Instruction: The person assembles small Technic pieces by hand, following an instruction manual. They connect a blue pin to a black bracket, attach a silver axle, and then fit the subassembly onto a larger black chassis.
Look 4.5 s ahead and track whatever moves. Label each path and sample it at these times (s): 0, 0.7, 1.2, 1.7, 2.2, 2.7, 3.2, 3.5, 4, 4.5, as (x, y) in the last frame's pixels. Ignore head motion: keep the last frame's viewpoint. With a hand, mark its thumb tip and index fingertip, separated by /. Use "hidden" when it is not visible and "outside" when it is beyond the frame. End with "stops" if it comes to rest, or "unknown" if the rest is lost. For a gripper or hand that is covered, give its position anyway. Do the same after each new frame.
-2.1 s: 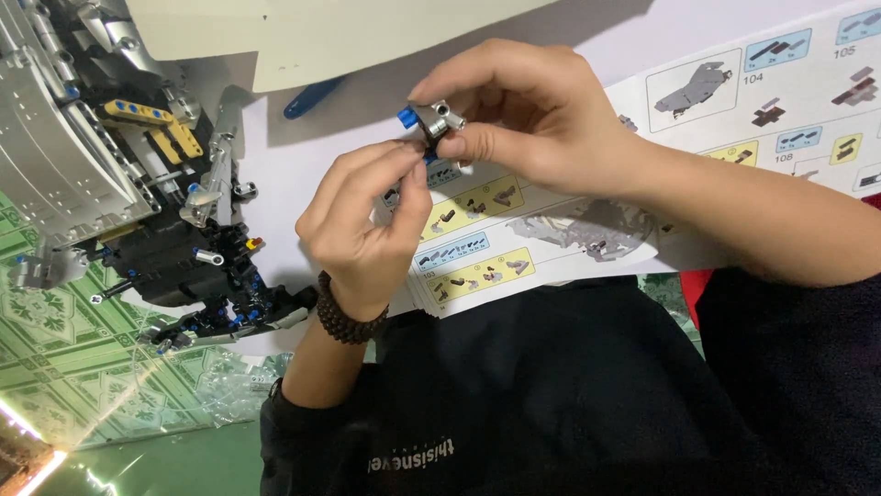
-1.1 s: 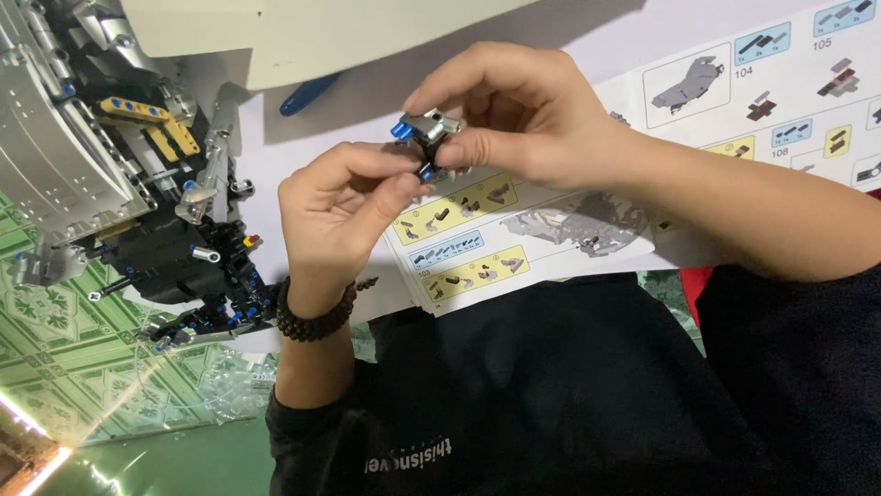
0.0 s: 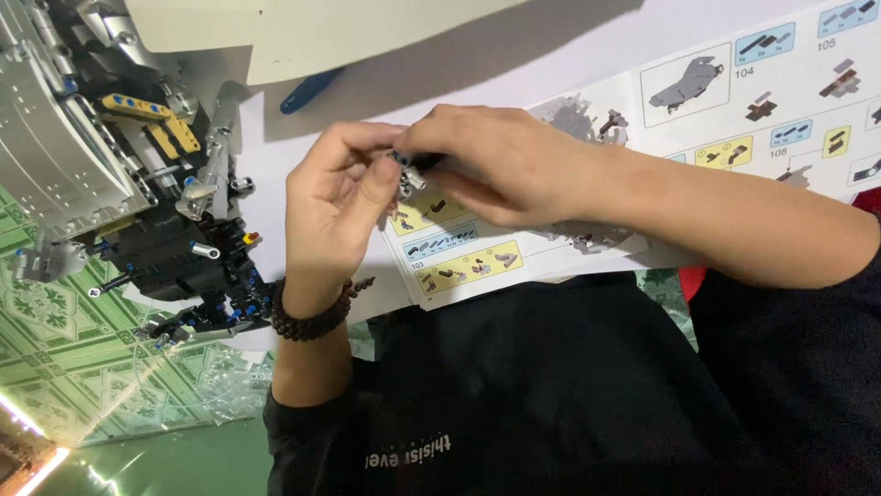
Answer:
black Technic bracket with blue pins and silver connector: (412, 168) (404, 172) (398, 150) (341, 144) (351, 143) (367, 154) (399, 156) (402, 162) (417, 162) (416, 160)
small silver Technic fairing panel: hidden hidden (371, 172) (400, 145) (428, 100) (422, 137) (426, 140) (430, 147) stops
left hand: (398, 168)/(403, 137) (375, 160)/(394, 153) (419, 170)/(388, 110) (354, 162)/(315, 108) (363, 161)/(336, 113) (366, 170)/(351, 111) (394, 178)/(376, 120) (396, 179)/(381, 124) (399, 179)/(390, 129) (405, 171)/(392, 124)
right hand: (442, 177)/(406, 147) (444, 158)/(418, 159) (427, 164)/(420, 140) (429, 138)/(420, 129) (443, 115)/(434, 74) (437, 146)/(422, 96) (438, 151)/(427, 109) (438, 154)/(425, 118) (441, 147)/(439, 126) (442, 145)/(438, 126)

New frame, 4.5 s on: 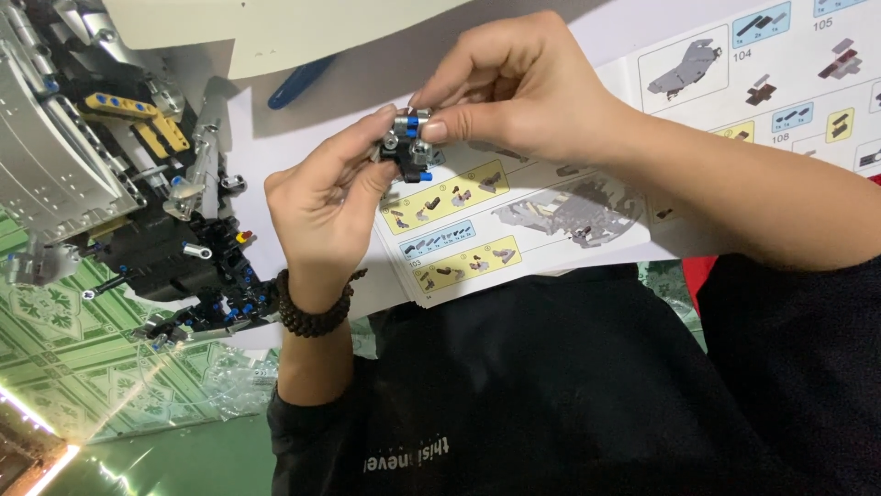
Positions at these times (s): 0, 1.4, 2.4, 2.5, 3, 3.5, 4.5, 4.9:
black Technic bracket with blue pins and silver connector: (403, 152) (407, 165) (407, 163) (407, 162) (400, 154) (401, 152) (397, 168) (403, 171)
small silver Technic fairing panel: (423, 141) (400, 189) hidden hidden (413, 116) (418, 120) (413, 146) (415, 148)
left hand: (394, 163)/(377, 114) (389, 169)/(364, 110) (404, 155)/(394, 131) (403, 153)/(394, 129) (363, 154)/(341, 84) (405, 166)/(378, 105) (406, 159)/(379, 122) (405, 171)/(370, 126)
right hand: (430, 135)/(424, 115) (428, 153)/(409, 136) (445, 137)/(417, 137) (431, 134)/(412, 136) (415, 133)/(413, 114) (423, 151)/(387, 85) (420, 170)/(425, 146) (425, 173)/(419, 138)

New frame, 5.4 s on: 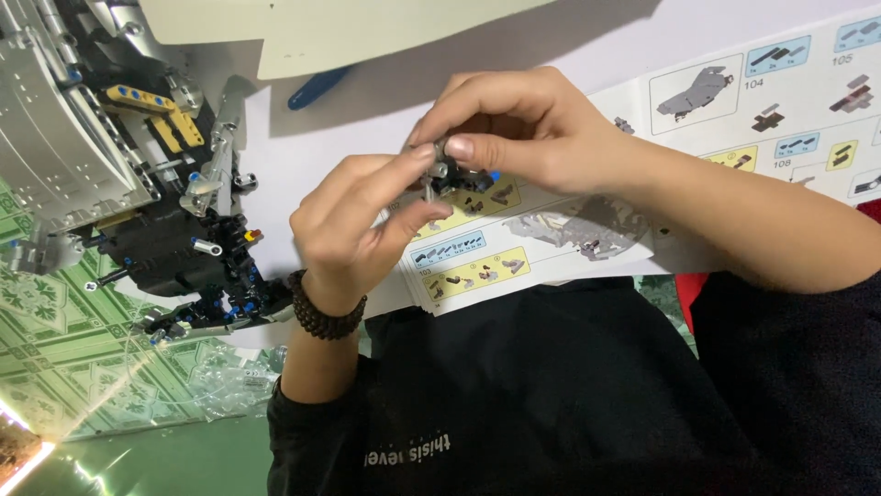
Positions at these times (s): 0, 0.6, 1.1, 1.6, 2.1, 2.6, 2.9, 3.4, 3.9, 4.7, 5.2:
black Technic bracket with blue pins and silver connector: (458, 176) (428, 147) (417, 130) (415, 127) (418, 129) (421, 141) (420, 153) (435, 96) (432, 86) (424, 89) (399, 111)
small silver Technic fairing panel: (434, 182) (407, 156) (421, 158) (416, 163) (422, 170) (447, 150) (451, 152) (475, 115) (469, 101) (452, 74) (438, 113)
left hand: (453, 202)/(423, 152) (425, 173)/(389, 137) (415, 176)/(374, 136) (419, 173)/(388, 147) (417, 186)/(379, 145) (374, 164)/(364, 103) (399, 162)/(409, 143) (285, 137)/(291, 97) (336, 128)/(351, 94) (409, 153)/(390, 93) (368, 136)/(389, 118)
right hand: (452, 156)/(421, 147) (454, 139)/(418, 80) (455, 150)/(410, 100) (451, 179)/(452, 120) (450, 180)/(446, 147) (459, 153)/(448, 123) (462, 141)/(419, 114) (457, 164)/(443, 67) (458, 141)/(435, 51) (473, 50)/(408, 40) (443, 144)/(400, 59)

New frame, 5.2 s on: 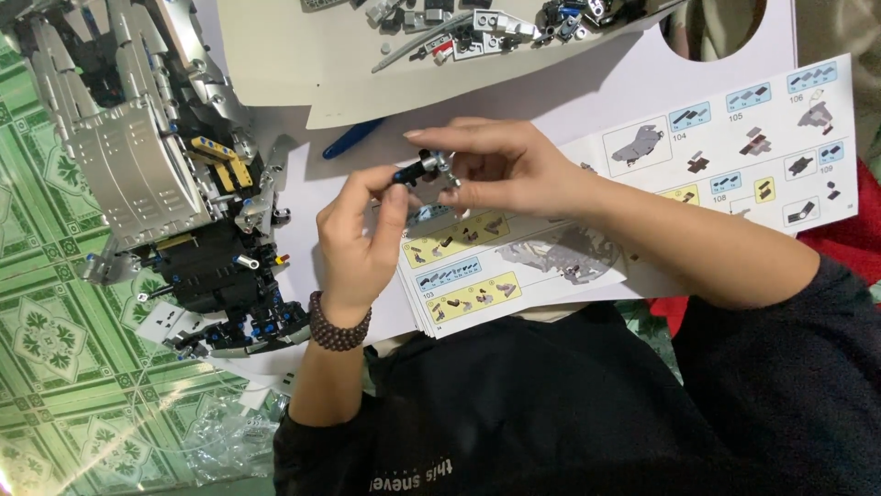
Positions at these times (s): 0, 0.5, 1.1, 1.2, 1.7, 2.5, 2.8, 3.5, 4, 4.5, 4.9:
black Technic bracket with blue pins and silver connector: (418, 171) (421, 195) (462, 327) (487, 319) (474, 316) (346, 321) (316, 335) (321, 333) (319, 339) (315, 334) (313, 332)
small silver Technic fairing panel: (447, 172) (435, 216) (475, 359) (497, 353) (486, 342) (358, 338) (353, 337) (342, 336) (333, 335) (329, 334) (326, 328)
left hand: (396, 187)/(410, 175) (392, 185)/(406, 183) (158, 399)/(132, 375) (171, 389)/(156, 352) (215, 378)/(192, 345) (240, 393)/(216, 379) (307, 368)/(289, 345) (314, 348)/(300, 338) (302, 339)/(304, 334) (288, 332)/(300, 325) (287, 333)/(297, 325)
right hand: (450, 196)/(421, 135) (453, 220)/(444, 185) (497, 345)/(485, 333) (529, 344)/(498, 321) (518, 342)/(491, 317) (376, 334)/(351, 323) (343, 337)/(332, 346) (371, 320)/(334, 335) (364, 336)/(309, 315) (342, 343)/(307, 321) (329, 326)/(312, 319)

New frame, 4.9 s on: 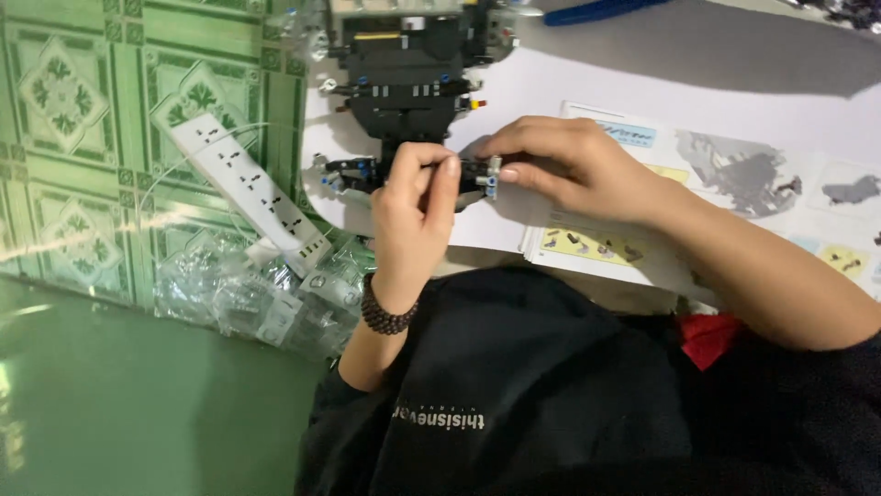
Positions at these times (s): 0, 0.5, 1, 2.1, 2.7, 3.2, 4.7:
left hand: (449, 160)/(454, 160) (448, 160)/(462, 148) (446, 154)/(464, 152) (452, 156)/(440, 194) (455, 155)/(445, 192) (463, 156)/(448, 193) (455, 162)/(462, 184)
right hand: (502, 175)/(481, 159) (503, 167)/(485, 152) (480, 165)/(483, 156) (484, 167)/(475, 155) (482, 155)/(477, 152) (489, 155)/(479, 151) (490, 164)/(483, 155)

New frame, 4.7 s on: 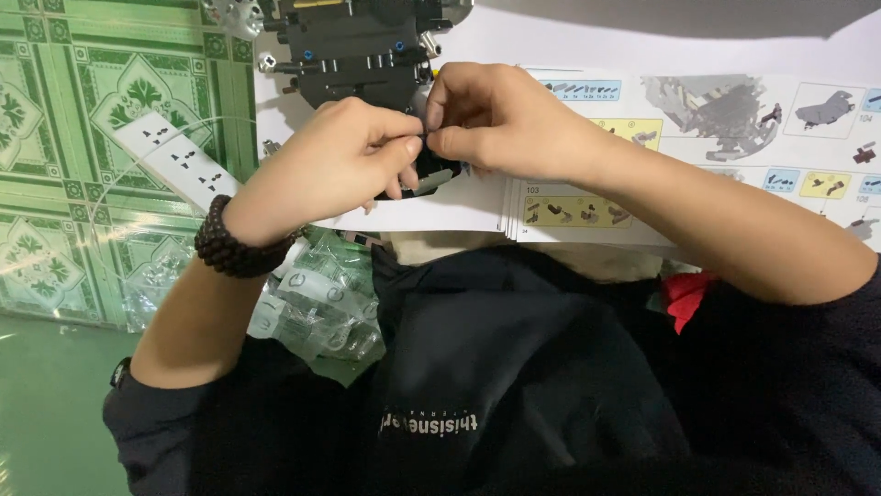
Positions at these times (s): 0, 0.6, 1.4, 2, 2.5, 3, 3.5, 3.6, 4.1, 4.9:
small silver Technic fairing panel: hidden hidden hidden (466, 164) (466, 157) (466, 149) (466, 142) stops
left hand: (406, 148)/(417, 171) (399, 148)/(404, 180) (398, 152)/(372, 174) (283, 183)/(288, 146) (251, 168)/(245, 126) (297, 172)/(278, 134) (311, 172)/(269, 122) (310, 172)/(264, 119) (311, 170)/(265, 118) (302, 168)/(255, 115)
right hand: (444, 148)/(436, 138) (440, 138)/(435, 132) (446, 144)/(439, 136) (435, 138)/(432, 134) (413, 131)/(437, 134) (415, 125)/(439, 129) (433, 108)/(444, 115) (457, 119)/(448, 103) (470, 168)/(446, 117) (448, 165)/(440, 119)

